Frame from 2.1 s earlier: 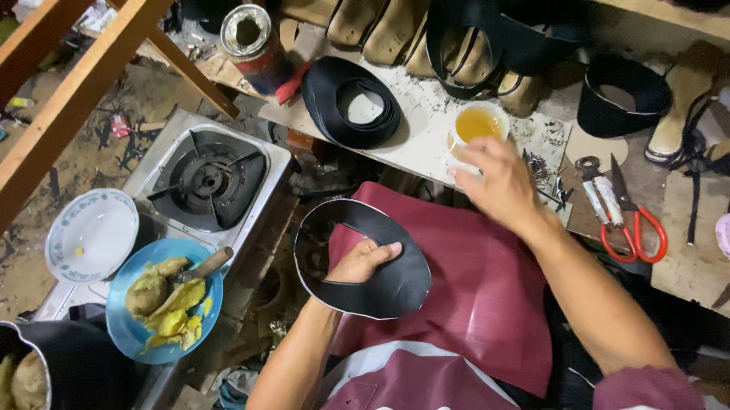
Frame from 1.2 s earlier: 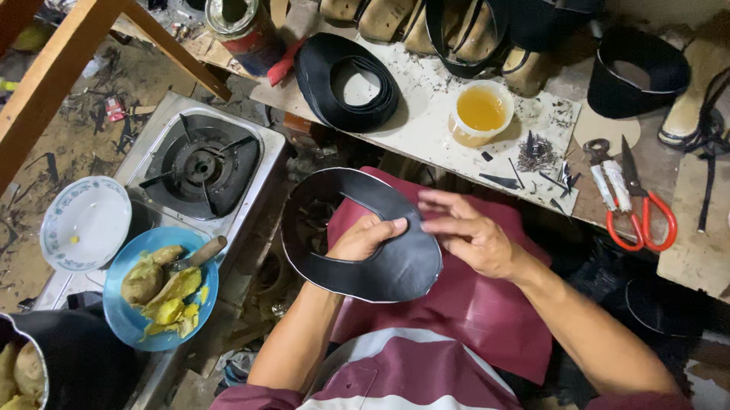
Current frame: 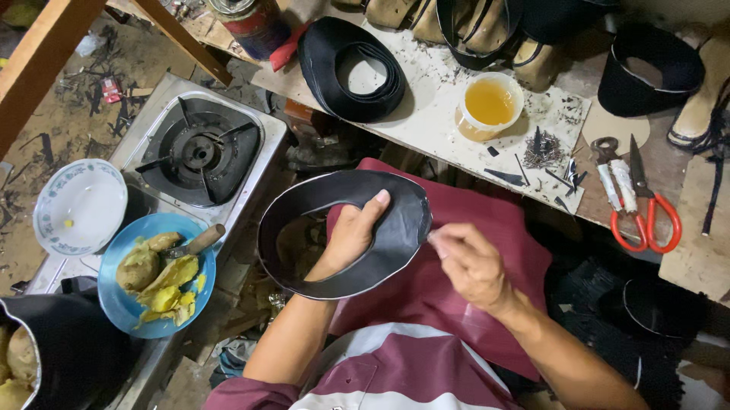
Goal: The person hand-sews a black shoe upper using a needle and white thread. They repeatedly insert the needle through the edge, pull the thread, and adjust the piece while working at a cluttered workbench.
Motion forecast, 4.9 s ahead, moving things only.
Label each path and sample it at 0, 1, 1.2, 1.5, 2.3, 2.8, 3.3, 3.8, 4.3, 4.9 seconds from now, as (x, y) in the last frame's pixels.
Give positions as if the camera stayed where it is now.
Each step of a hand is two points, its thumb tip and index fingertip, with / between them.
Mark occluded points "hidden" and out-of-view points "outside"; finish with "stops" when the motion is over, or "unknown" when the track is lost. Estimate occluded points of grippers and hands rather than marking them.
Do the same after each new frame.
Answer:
black shoe upper: (376, 251) (386, 251) (387, 248) (393, 247) (396, 239) (390, 234) (381, 226) (327, 184) outside outside
left hand: (384, 194)/(400, 204) (398, 212)/(410, 214) (395, 210)/(412, 213) (403, 206)/(418, 209) (408, 223)/(418, 239) (404, 206)/(398, 223) (393, 204)/(396, 222) (371, 182)/(374, 181) (351, 223)/(358, 213) (362, 165)/(355, 139)
right hand: (443, 250)/(434, 237) (478, 142)/(490, 119) (475, 143)/(482, 132) (437, 236)/(418, 215) (440, 232)/(432, 206) (430, 265)/(415, 261) (435, 251)/(417, 244) (397, 234)/(429, 171) outside (414, 178)/(425, 141)

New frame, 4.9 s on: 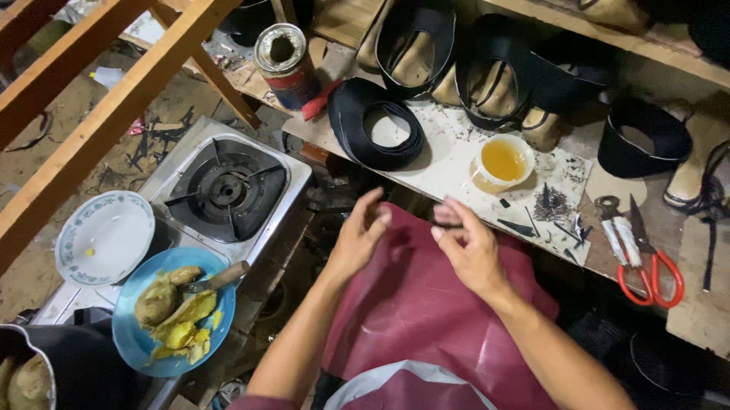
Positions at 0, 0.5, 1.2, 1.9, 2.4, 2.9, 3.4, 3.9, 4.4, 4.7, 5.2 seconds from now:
black shoe upper: hidden (376, 128) (362, 285) (383, 312) (385, 320) (382, 328) (396, 353) (391, 342) (403, 353) (381, 328) (379, 289)
left hand: (387, 216)/(380, 191) (404, 193)/(390, 157) (403, 257)/(400, 250) (449, 295)/(426, 297) (434, 289)/(422, 294) (442, 303)/(428, 310) (452, 320)/(436, 305) (455, 318)/(436, 310) (440, 306)/(439, 293) (423, 302)/(426, 278) (414, 289)/(422, 261)
right hand: (437, 231)/(447, 198) (464, 281)/(469, 255) (457, 279)/(459, 256) (446, 291)/(448, 265) (466, 287)/(468, 263) (465, 290)/(468, 267) (451, 294)/(454, 262) (449, 302)/(448, 263) (463, 299)/(457, 257) (451, 298)/(446, 264) (485, 196)/(504, 164)

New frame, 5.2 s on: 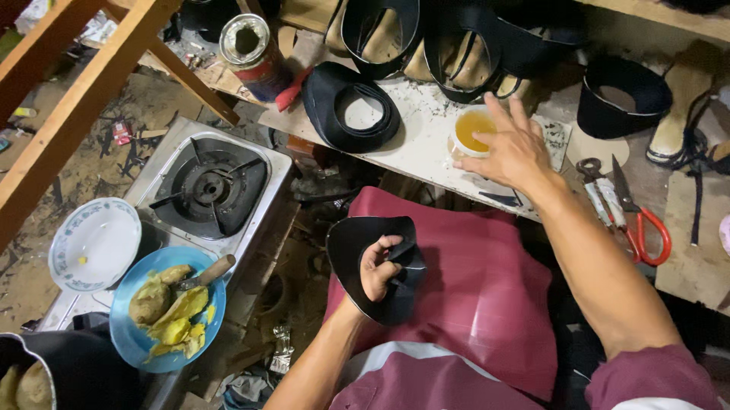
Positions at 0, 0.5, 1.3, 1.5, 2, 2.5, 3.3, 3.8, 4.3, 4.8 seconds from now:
black shoe upper: (363, 268) (355, 235) (369, 243) (392, 265) (383, 265) (366, 273) (393, 274) (399, 266) (388, 262) (406, 282)
left hand: (398, 265)/(404, 238) (393, 248)/(408, 222) (407, 259)/(422, 232) (403, 259)/(419, 230) (391, 247)/(400, 223) (380, 241)/(383, 219) (413, 245)/(413, 219) (410, 234)/(408, 210) (400, 230)/(388, 200) (410, 249)/(391, 228)
right hand: (459, 166)/(476, 133) (449, 252)/(430, 232) (452, 260)/(428, 250) (462, 265)/(428, 257) (473, 220)/(455, 207) (469, 165)/(485, 148) (443, 273)/(419, 261) (445, 274)/(421, 255) (435, 256)/(441, 223) (421, 255)/(436, 214)

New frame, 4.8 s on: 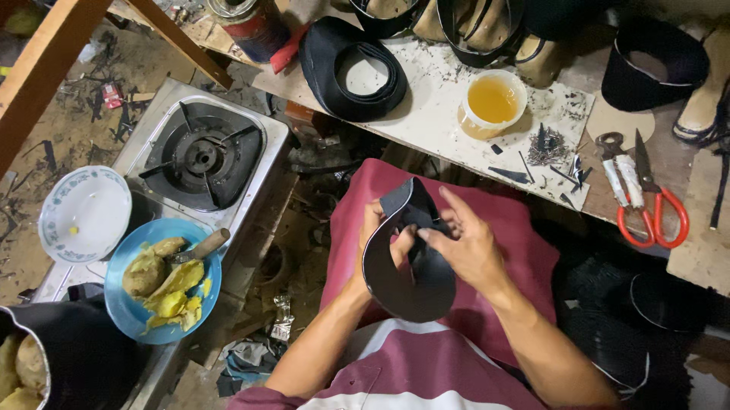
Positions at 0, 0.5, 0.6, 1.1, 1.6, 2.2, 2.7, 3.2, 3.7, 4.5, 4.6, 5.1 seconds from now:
black shoe upper: (408, 262) (431, 261) (423, 241) (391, 297) (344, 286) (367, 257) (398, 255) (389, 251) (360, 270) (376, 270) (377, 279) (369, 246)
left hand: (413, 228)/(394, 205) (423, 241)/(396, 211) (420, 243)/(408, 209) (402, 238)/(400, 234) (390, 225)/(396, 221) (406, 219)/(416, 217) (406, 213)/(415, 215) (402, 212)/(407, 205) (379, 219)/(385, 220) (396, 200)/(400, 196) (396, 199)/(397, 195) (354, 189)/(360, 190)
right hand: (425, 234)/(443, 191) (430, 223)/(445, 182) (431, 224)/(442, 183) (470, 128)/(499, 87) (472, 175)/(476, 172) (439, 237)/(424, 214) (442, 246)/(423, 236) (452, 246)/(426, 235) (486, 135)/(495, 117) (446, 250)/(420, 240) (444, 250)/(420, 236) (474, 124)/(490, 94)

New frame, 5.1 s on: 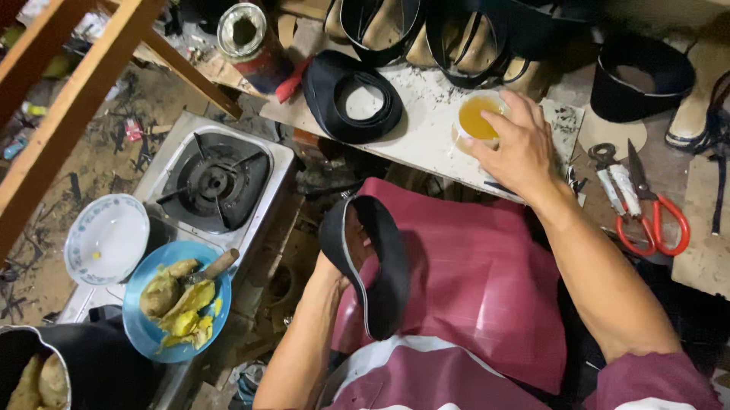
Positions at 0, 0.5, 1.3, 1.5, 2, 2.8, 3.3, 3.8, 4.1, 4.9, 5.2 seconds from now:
black shoe upper: (374, 264) (374, 281) (397, 277) (403, 281) (396, 277) (388, 261) (388, 262) (373, 270) (375, 270) (377, 265) (385, 267)
left hand: (358, 209)/(364, 210) (375, 218)/(382, 215) (388, 213)/(397, 213) (409, 238)/(419, 243) (402, 239)/(417, 236) (400, 242)/(411, 244) (395, 233)/(413, 239) (395, 242)/(410, 238) (396, 233)/(411, 233) (387, 231)/(390, 223) (394, 236)/(398, 224)
right hand: (470, 143)/(483, 115) (458, 203)/(460, 187) (437, 268)/(427, 243) (441, 255)/(437, 228) (443, 261)/(423, 245) (456, 262)/(432, 254) (447, 269)/(438, 238) (454, 255)/(430, 244) (447, 256)/(429, 244) (488, 160)/(494, 134) (481, 141)/(490, 137)

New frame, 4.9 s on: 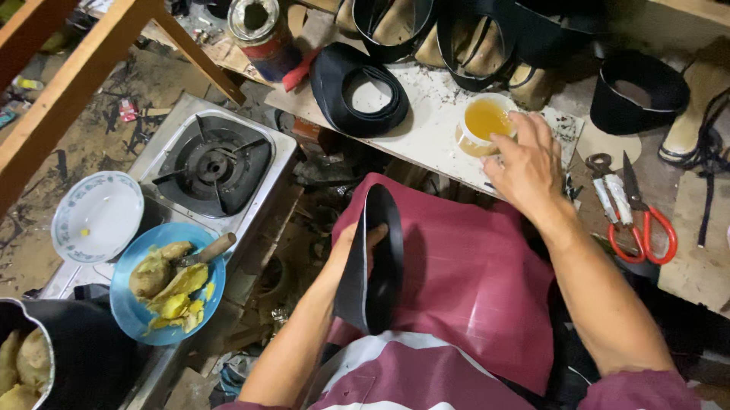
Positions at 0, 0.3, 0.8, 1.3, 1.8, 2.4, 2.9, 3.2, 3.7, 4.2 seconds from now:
black shoe upper: (373, 260) (381, 262) (398, 271) (400, 258) (398, 262) (397, 245) (388, 242) (387, 237) (392, 222) (370, 204)
left hand: (385, 226)/(388, 219) (392, 232)/(396, 220) (413, 237)/(418, 220) (407, 224)/(416, 224) (410, 243)/(415, 263) (404, 225)/(410, 240) (399, 227)/(404, 229) (396, 222)/(405, 231) (406, 214)/(413, 217) (393, 208)/(402, 204)
right hand: (487, 164)/(494, 139) (482, 145)/(491, 141) (447, 232)/(425, 212) (438, 260)/(435, 229) (440, 249)/(430, 229) (441, 262)/(429, 252) (481, 153)/(493, 133) (475, 151)/(488, 140) (442, 279)/(420, 266) (436, 256)/(432, 221)

